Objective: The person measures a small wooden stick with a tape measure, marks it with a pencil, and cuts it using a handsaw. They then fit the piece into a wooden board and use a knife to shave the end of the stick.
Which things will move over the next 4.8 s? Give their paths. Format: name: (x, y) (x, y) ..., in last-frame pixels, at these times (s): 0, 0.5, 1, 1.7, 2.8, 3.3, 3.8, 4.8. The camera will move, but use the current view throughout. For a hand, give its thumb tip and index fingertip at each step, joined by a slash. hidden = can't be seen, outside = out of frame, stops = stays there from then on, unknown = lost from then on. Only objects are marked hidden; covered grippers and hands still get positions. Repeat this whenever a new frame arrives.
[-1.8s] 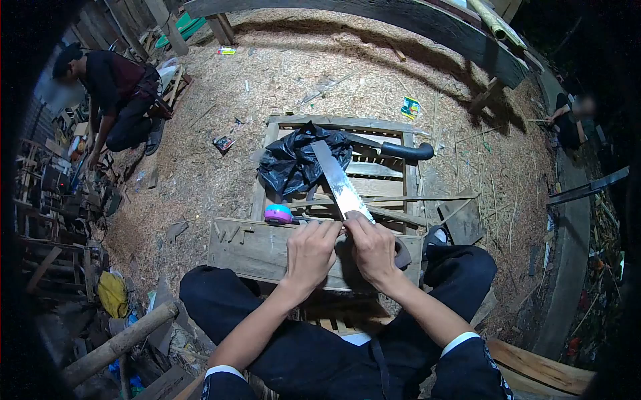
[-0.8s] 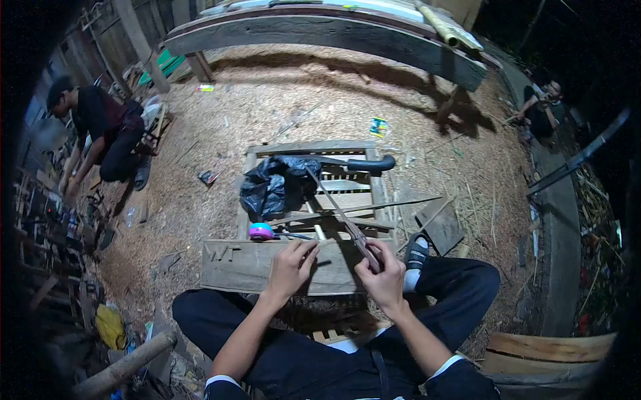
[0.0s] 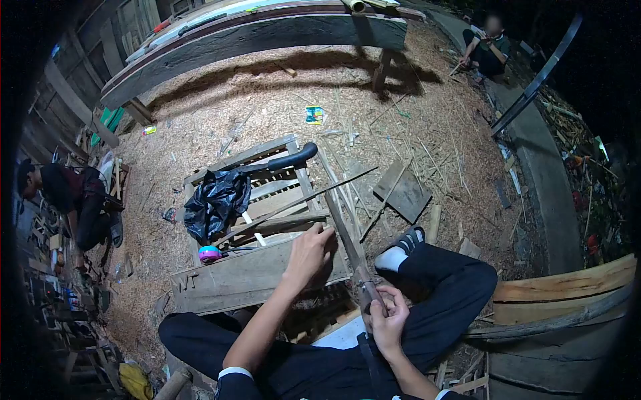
handsaw with brown handle: (351, 252) (352, 252) (340, 242) (331, 238) (342, 238) (344, 245) (338, 224) (337, 224)
left hand: (328, 244)/(330, 231) (326, 241)/(333, 227) (331, 239)/(326, 233) (325, 239)/(317, 235) (332, 235)/(327, 227) (333, 235)/(327, 229) (335, 232)/(327, 228) (334, 234)/(328, 233)
right hand: (372, 299)/(376, 287) (371, 290)/(374, 277) (356, 280)/(360, 267) (350, 278)/(353, 266) (362, 281)/(364, 272) (360, 287)/(363, 276) (357, 264)/(358, 255) (353, 265)/(355, 256)

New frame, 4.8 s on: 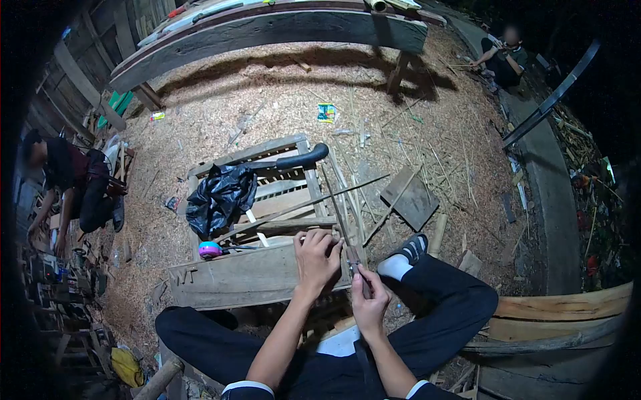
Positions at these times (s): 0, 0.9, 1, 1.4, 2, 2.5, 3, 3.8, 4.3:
handsaw with brown handle: (344, 232) (354, 252) (351, 246) (357, 260) (355, 244) (351, 243) (356, 249) (357, 256) (360, 263)
right hand: (357, 275)/(359, 266) (374, 293)/(376, 283) (368, 287)/(370, 277) (375, 300)/(377, 291) (372, 280)/(372, 272) (368, 278)/(369, 269) (371, 285)/(371, 277) (374, 295)/(374, 287) (377, 300)/(377, 292)

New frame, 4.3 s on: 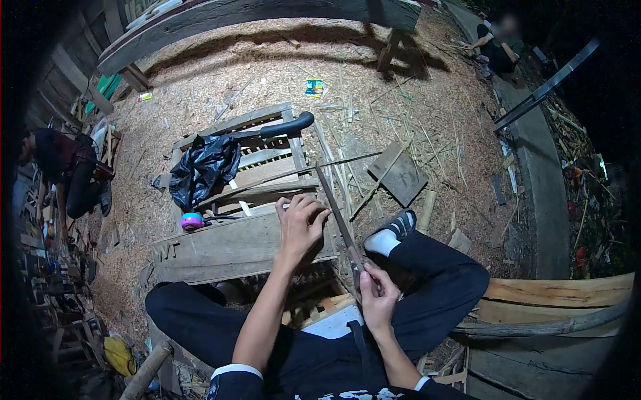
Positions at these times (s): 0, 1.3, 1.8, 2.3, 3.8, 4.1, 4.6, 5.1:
handsaw with brown handle: (345, 232) (338, 211) (343, 229) (338, 213) (342, 225) (338, 221) (362, 236) (292, 205)
small wooden stick: (327, 210) (327, 218) (326, 212) (328, 214) (327, 220) (325, 215) (324, 209) (263, 233)
left hand: (327, 210)/(325, 208) (327, 215)/(325, 211) (328, 211)/(321, 211) (328, 215)/(324, 212) (329, 219)/(324, 216) (329, 218)/(320, 217) (323, 211)/(317, 212) (268, 238)/(262, 225)
right hand: (364, 272)/(364, 263) (351, 252)/(352, 244) (361, 272)/(362, 261) (355, 252)/(355, 243) (355, 263)/(356, 253) (351, 258)/(351, 250) (380, 284)/(382, 275) (314, 247)/(316, 234)

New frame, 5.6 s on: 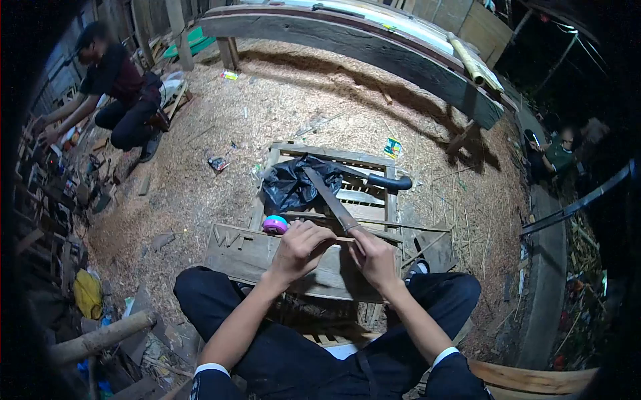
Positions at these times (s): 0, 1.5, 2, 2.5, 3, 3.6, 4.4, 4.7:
small wooden stick: (339, 239) (349, 238) (351, 242) (349, 243) (347, 244) (284, 215) hidden hidden
left hand: (328, 242)/(333, 233) (338, 242)/(346, 227) (340, 248)/(348, 232) (344, 246)/(347, 232) (345, 250)/(346, 238) (292, 226)/(291, 218) (326, 237)/(334, 226) (324, 231)/(334, 220)
right hand: (351, 242)/(352, 229) (364, 229)/(363, 250) (363, 236)/(359, 257) (360, 237)/(358, 257) (354, 245)/(348, 252) (386, 240)/(382, 239) (360, 246)/(359, 237) (360, 236)/(360, 229)

